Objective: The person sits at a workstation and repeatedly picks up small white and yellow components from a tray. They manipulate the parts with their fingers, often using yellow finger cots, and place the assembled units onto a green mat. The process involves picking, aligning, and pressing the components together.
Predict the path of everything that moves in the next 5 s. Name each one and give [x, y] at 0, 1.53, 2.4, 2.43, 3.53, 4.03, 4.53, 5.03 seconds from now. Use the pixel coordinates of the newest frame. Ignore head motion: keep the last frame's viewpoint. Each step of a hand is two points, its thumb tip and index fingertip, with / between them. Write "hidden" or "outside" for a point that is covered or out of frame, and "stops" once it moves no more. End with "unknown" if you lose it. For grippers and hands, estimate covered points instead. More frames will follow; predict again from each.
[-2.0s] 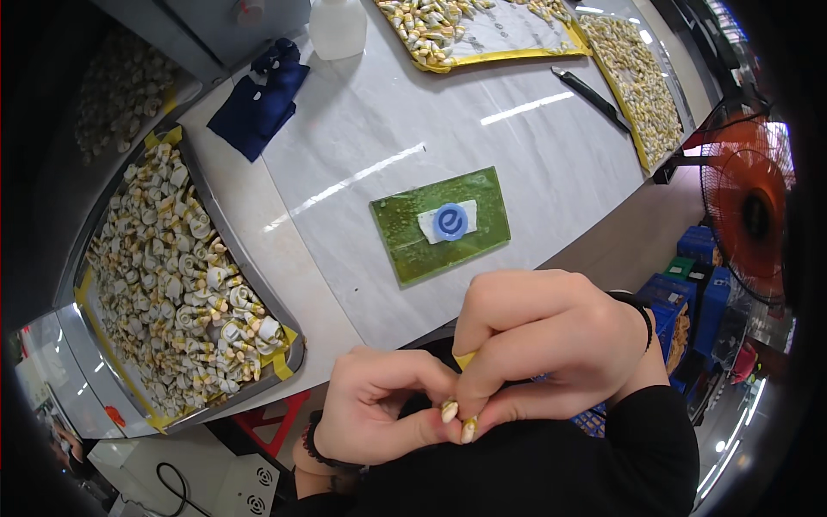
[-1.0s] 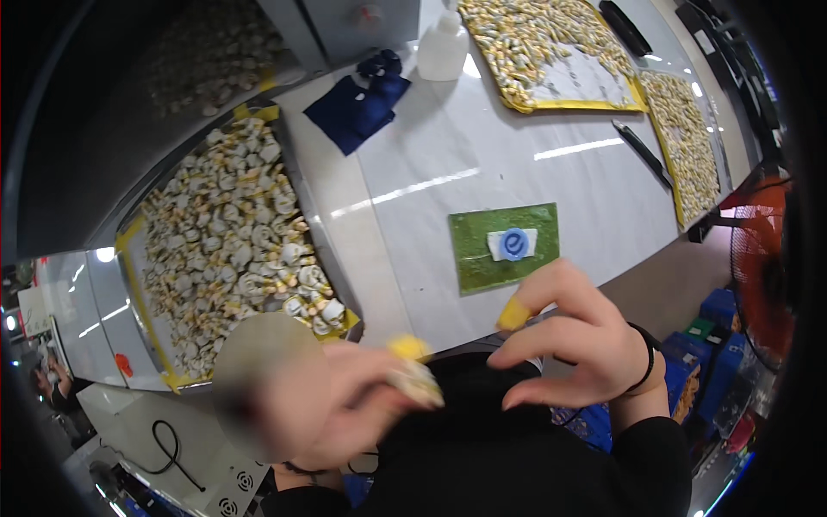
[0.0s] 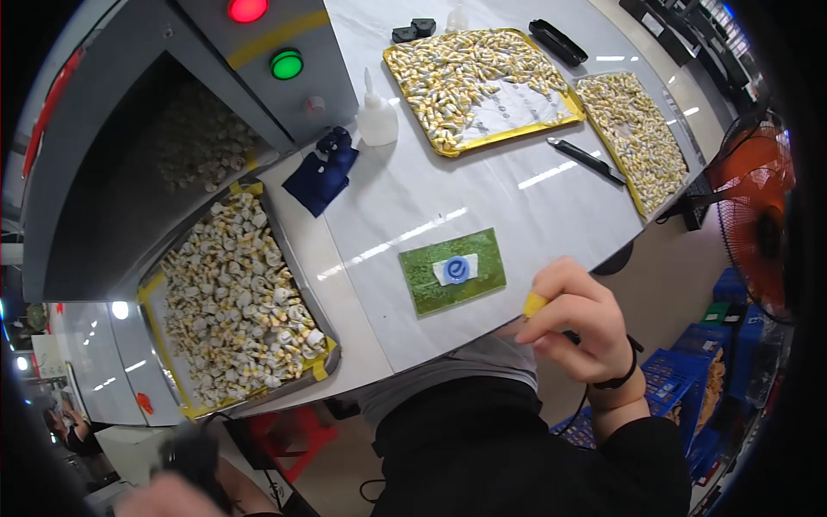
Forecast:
white and yellow figurine body: hidden [390, 367] [406, 345] [408, 347] [441, 364] [427, 352] [389, 347] [363, 350]
small white and yellow figurine limb: hidden hidden [457, 282] [457, 299] [444, 367] [438, 362] [398, 354] [371, 357]
left hand: outside [374, 382]/[401, 350] [378, 337]/[418, 342] [382, 336]/[421, 343] [447, 378]/[440, 345] [426, 361]/[428, 335] [384, 359]/[391, 332] [355, 362]/[371, 337]
right hand: [530, 340]/[527, 335] [520, 208]/[511, 200] [480, 287]/[464, 277] [476, 294]/[459, 283] [467, 368]/[459, 356] [642, 128]/[636, 116] [623, 122]/[619, 113] [633, 134]/[627, 126]

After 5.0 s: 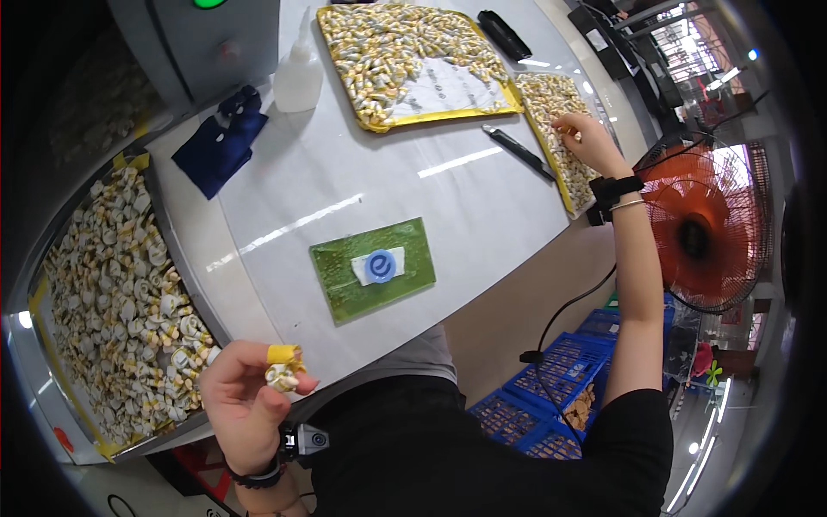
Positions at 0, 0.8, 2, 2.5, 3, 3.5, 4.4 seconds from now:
white and yellow figurine body: [279, 376] [292, 381] [345, 404] [371, 416] [363, 394] [374, 405] hidden
small white and yellow figurine limb: [289, 384] [306, 388] [374, 409] [402, 420] [392, 407] [389, 428] hidden
small white and yellow figurine limb: hidden hidden [391, 369] [383, 398] [380, 384] [374, 414] hidden
left hand: [275, 399]/[283, 355] [291, 402]/[292, 358] [375, 414]/[331, 385] [398, 425]/[363, 401] [400, 396]/[347, 371] [382, 430]/[373, 399] [92, 156]/[84, 130]
right hand: [565, 133]/[558, 125] [556, 131]/[550, 123] [408, 351]/[400, 343] [386, 393]/[407, 390] [393, 383]/[389, 365] [400, 432]/[390, 409] [457, 354]/[458, 329]

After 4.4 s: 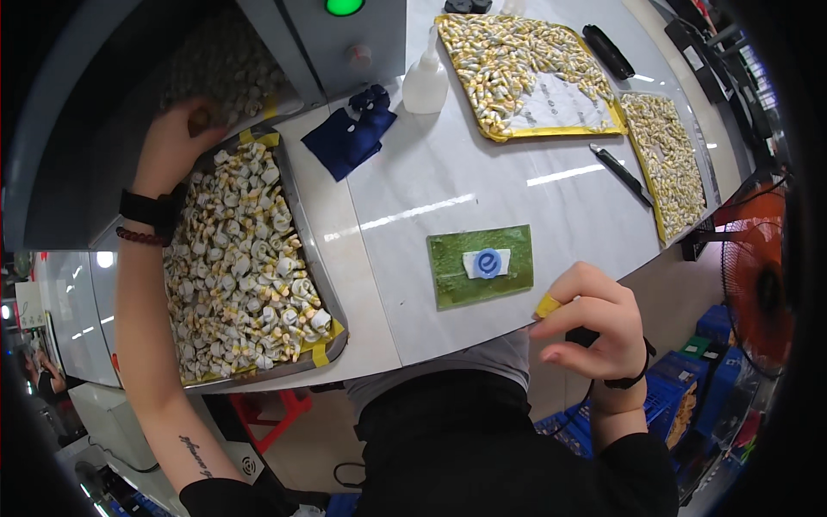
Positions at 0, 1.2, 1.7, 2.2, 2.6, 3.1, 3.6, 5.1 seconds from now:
white and yellow figurine body: hidden [420, 375] [421, 385] [417, 366] [437, 373] [453, 395] [394, 342] [421, 377]
small white and yellow figurine limb: hidden hidden [516, 263] [491, 275] [451, 367] [450, 377] [403, 359] [444, 385]
left hand: [217, 127]/[208, 104] [422, 383]/[438, 359] [428, 413]/[433, 361] [404, 385]/[432, 345] [413, 368]/[451, 362] [428, 366]/[482, 380] [391, 359]/[402, 321] [445, 395]/[414, 356]
right hand: [538, 355]/[544, 331] [560, 84]/[566, 82] [543, 263]/[530, 256] [514, 283]/[507, 274] [484, 353]/[471, 344] [478, 378]/[464, 353] [659, 163]/[659, 136] [513, 291]/[514, 286]

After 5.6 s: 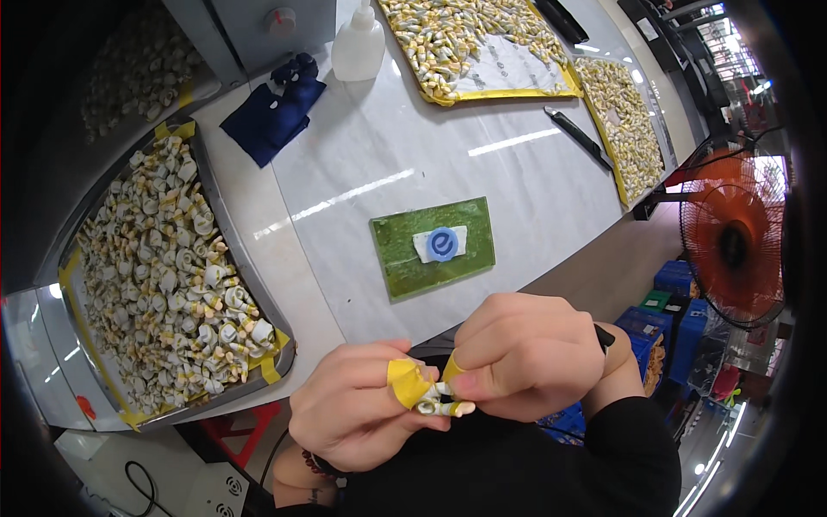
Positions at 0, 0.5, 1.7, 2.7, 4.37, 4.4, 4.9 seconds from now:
white and yellow figurine body: hidden hidden hidden hidden [390, 348] [396, 351] [434, 371]
small white and yellow figurine limb: hidden hidden hidden hidden [456, 262] [463, 279] [429, 353]
left hand: [455, 412]/[424, 388] [459, 410]/[427, 385] [180, 359]/[163, 335] [148, 125]/[140, 102] [353, 342]/[398, 324] [359, 340]/[404, 330] [406, 344]/[436, 366]
right hand: [454, 386]/[464, 383] [458, 383]/[466, 376] [475, 374]/[464, 343] [573, 211]/[582, 201] [474, 261]/[468, 256] [475, 270]/[470, 267] [454, 334]/[435, 338]

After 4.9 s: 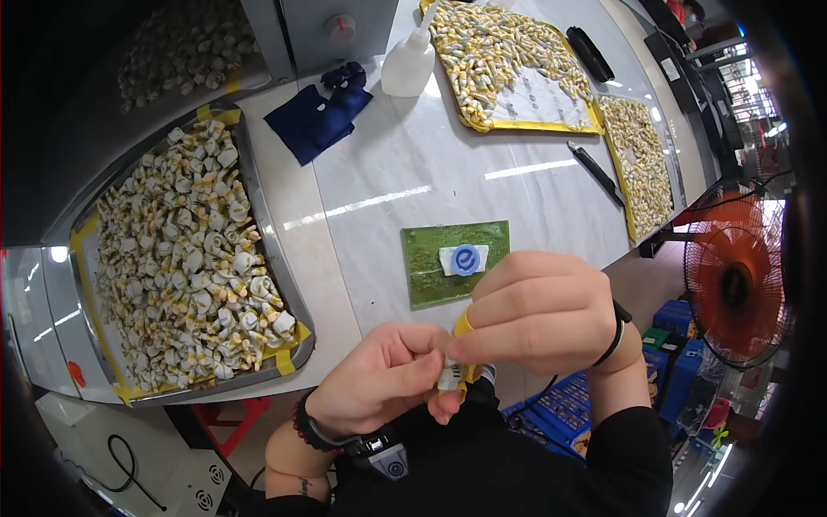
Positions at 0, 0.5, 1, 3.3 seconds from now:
white and yellow figurine body: [450, 375] [454, 366] [461, 369] [387, 394]
small white and yellow figurine limb: [451, 355] [457, 348] [462, 352] [413, 403]
left hand: [428, 346]/[451, 371] [438, 341]/[455, 361] [442, 353]/[461, 354] [408, 424]/[378, 371]
right hand: [474, 341]/[459, 341] [483, 328]/[469, 331] [483, 338]/[476, 335] [494, 284]/[491, 269]

